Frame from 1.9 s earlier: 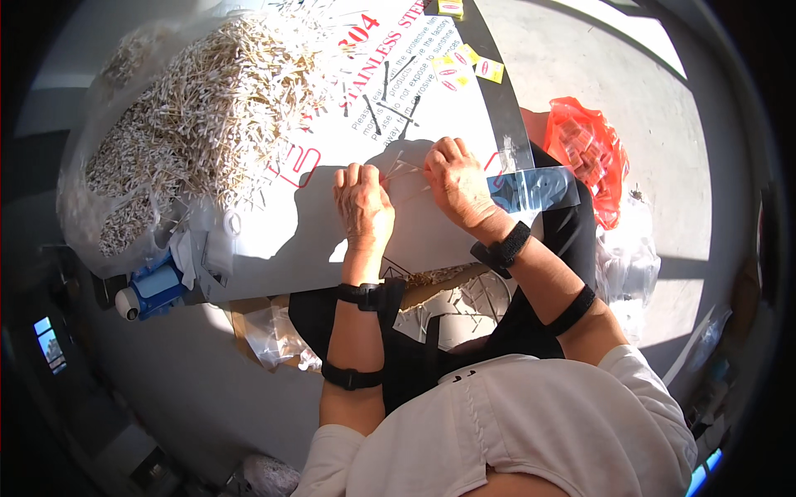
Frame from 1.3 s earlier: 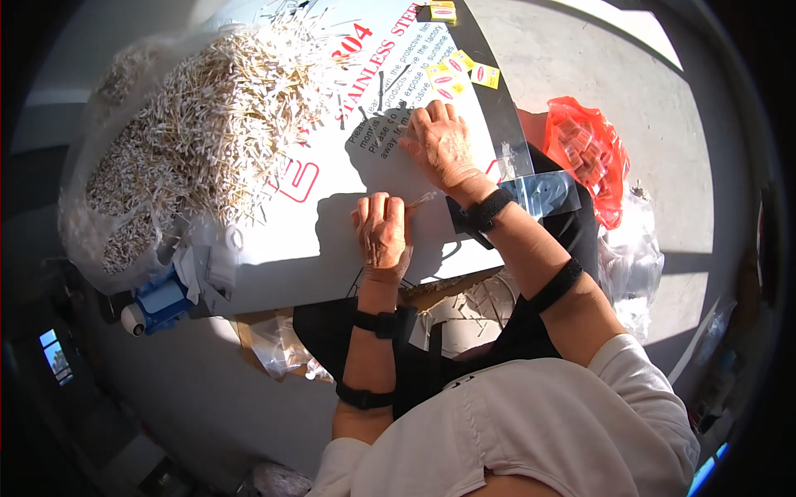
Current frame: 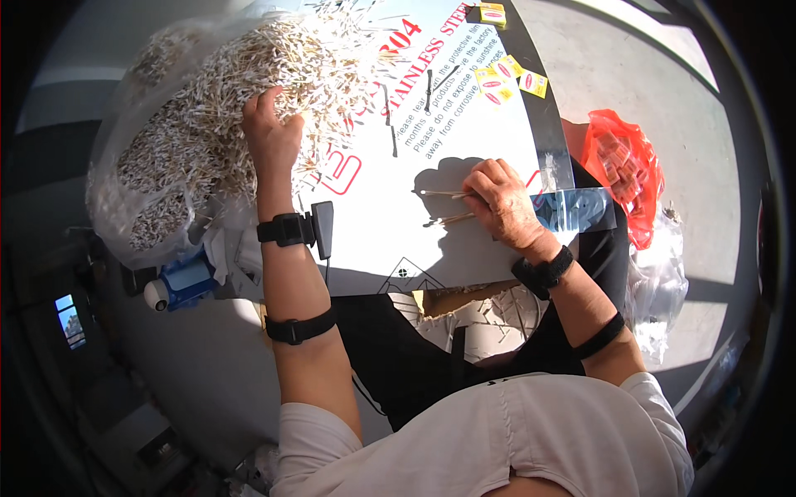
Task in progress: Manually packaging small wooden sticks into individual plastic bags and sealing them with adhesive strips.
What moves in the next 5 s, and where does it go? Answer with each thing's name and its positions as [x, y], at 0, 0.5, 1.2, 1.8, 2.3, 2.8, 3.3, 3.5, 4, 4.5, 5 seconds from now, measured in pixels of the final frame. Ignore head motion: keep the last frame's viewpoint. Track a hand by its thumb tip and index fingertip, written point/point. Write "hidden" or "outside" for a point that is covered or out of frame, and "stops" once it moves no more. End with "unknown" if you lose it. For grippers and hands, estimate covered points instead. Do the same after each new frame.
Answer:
small bunch of cotton swabs: [449, 207] [449, 207] [449, 207] [449, 207] [449, 207] [449, 207] [449, 207] [449, 207] [451, 212] [463, 230] [461, 234]
handful of cotton swabs: [276, 99] [272, 80] [270, 81] [224, 63] [264, 85] [208, 71] [265, 91] [236, 96] hidden hidden hidden
single cotton swab: hidden hidden hidden hidden [477, 35] [492, 27] [415, 112] [430, 159] hidden hidden hidden
left hand: [293, 113]/[278, 90] [292, 90]/[274, 82] [303, 97]/[256, 74] [215, 70]/[205, 66] [289, 96]/[252, 77] [218, 89]/[194, 81] [281, 104]/[256, 86] [250, 100]/[228, 89] [388, 137]/[389, 106] [342, 140]/[330, 118] [365, 146]/[371, 139]
right hand: [472, 199]/[472, 189] [470, 201]/[469, 190] [476, 203]/[475, 190] [475, 201]/[473, 188] [480, 152]/[483, 137] [493, 46]/[497, 39] [434, 118]/[438, 116] [454, 168]/[453, 155] [467, 229]/[460, 198] [476, 225]/[474, 218] [478, 234]/[472, 223]

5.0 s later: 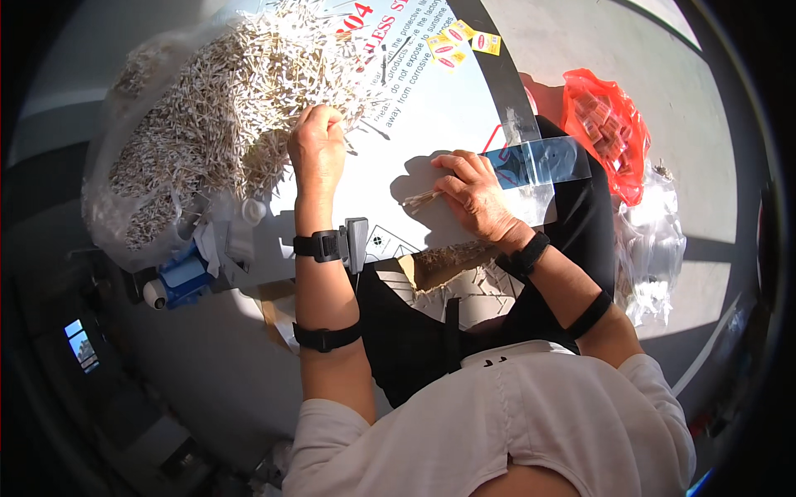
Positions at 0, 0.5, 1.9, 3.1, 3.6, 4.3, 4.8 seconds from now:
small bunch of cotton swabs: [428, 196] [429, 193] [425, 193] [433, 188] [435, 178] [434, 177] [429, 163]
left hand: [328, 125]/[332, 117] [353, 157]/[354, 140] [377, 196]/[370, 198] [420, 206]/[414, 193] [424, 207]/[427, 204] [450, 198]/[424, 169] [414, 171]/[374, 146]
right hand: [449, 197]/[441, 186] [453, 204]/[445, 173] [437, 104]/[438, 93] [469, 168]/[464, 156] [459, 171]/[456, 163] [447, 158]/[438, 153] [469, 158]/[465, 129]

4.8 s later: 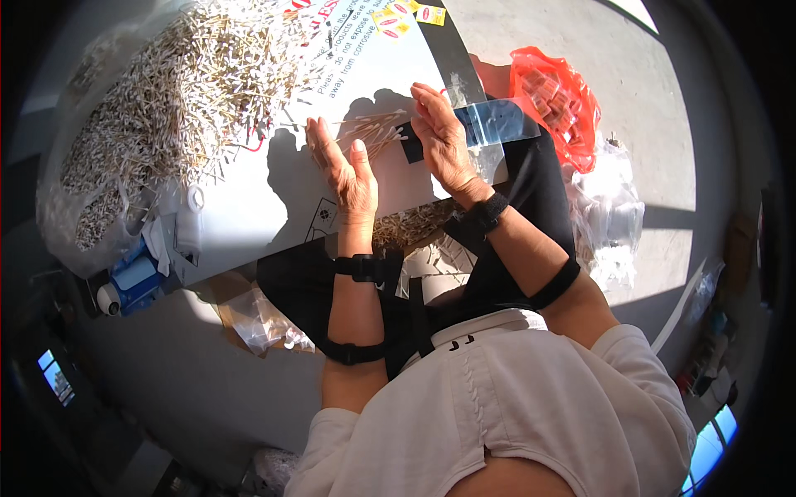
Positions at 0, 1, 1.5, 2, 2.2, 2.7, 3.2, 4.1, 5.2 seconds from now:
left hand: [359, 141]/[319, 117] [361, 166]/[366, 151] [402, 166]/[392, 161] [481, 230]/[476, 196] [477, 221]/[469, 192] [485, 218]/[479, 188] [347, 153]/[343, 145] [366, 144]/[368, 138] [362, 152]/[361, 142]
right hand: [414, 124]/[410, 95] [405, 159]/[404, 155] [416, 106]/[416, 112] [422, 90]/[419, 94] [410, 106]/[410, 106] [426, 99]/[426, 100] [406, 150]/[403, 137] [402, 146]/[401, 142] [395, 106]/[394, 104]

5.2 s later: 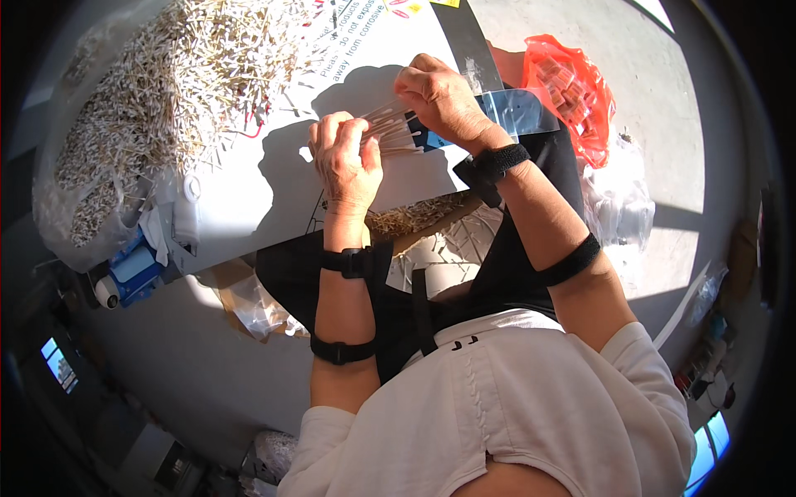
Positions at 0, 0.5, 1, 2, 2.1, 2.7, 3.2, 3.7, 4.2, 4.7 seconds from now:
small bunch of cotton swabs: [386, 132] [382, 131] [386, 129] [392, 130] [392, 132] [400, 133] [411, 129] [433, 126] stops
left hand: [369, 138]/[368, 128] [343, 116]/[342, 112] [358, 113]/[345, 90] [385, 137]/[351, 99] [370, 120]/[337, 92] [399, 155]/[386, 106] [389, 111]/[370, 85] [411, 105]/[393, 79] [350, 165]/[332, 144] [457, 169]/[417, 109]
right hand: [406, 89]/[404, 88] [422, 86]/[415, 73] [400, 97]/[391, 72] [423, 107]/[418, 91] [418, 97]/[410, 75] [442, 101]/[430, 80] [425, 100]/[415, 76] [463, 96]/[450, 76] [482, 149]/[477, 145] [472, 167]/[471, 160]

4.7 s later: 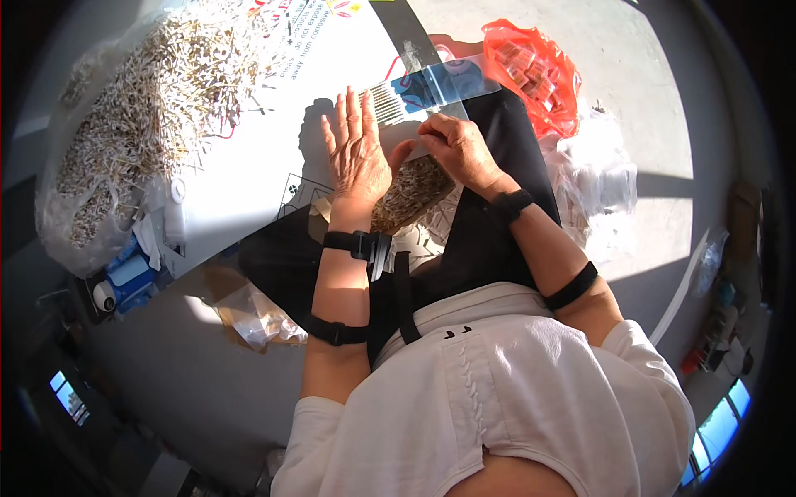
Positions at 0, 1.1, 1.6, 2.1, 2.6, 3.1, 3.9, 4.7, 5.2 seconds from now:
small bunch of cotton swabs: [381, 106] [384, 107] [385, 108] [385, 108] [384, 108] [386, 107] [390, 111] [391, 105] [401, 100]
single cotton swab: hidden hidden hidden hidden hidden [383, 93] [356, 66] [347, 59] [347, 59]
left hand: [413, 144]/[366, 93] [416, 138]/[370, 96] [415, 139]/[369, 94] [415, 139]/[369, 94] [414, 140]/[368, 94] [416, 140]/[369, 95] [418, 139]/[373, 95] [402, 135]/[373, 93] [420, 124]/[382, 86]
right hand: [427, 139]/[425, 134] [411, 116]/[404, 107] [412, 113]/[404, 101] [411, 112]/[402, 98] [409, 108]/[402, 95] [403, 99]/[397, 90] [375, 57]/[375, 53] [413, 120]/[395, 93] [438, 91]/[443, 89]

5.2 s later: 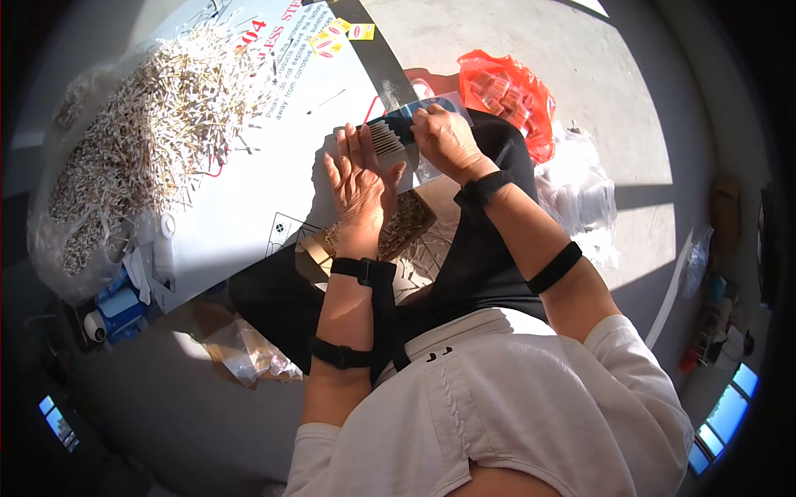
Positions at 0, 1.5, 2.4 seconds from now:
small bunch of cotton swabs: [379, 139] [395, 127] [404, 126]
left hand: [398, 162]/[360, 126] [427, 151]/[387, 115] [382, 139]/[343, 114]
right hand: [414, 129]/[419, 127] [413, 123]/[420, 126] [425, 111]/[430, 109]

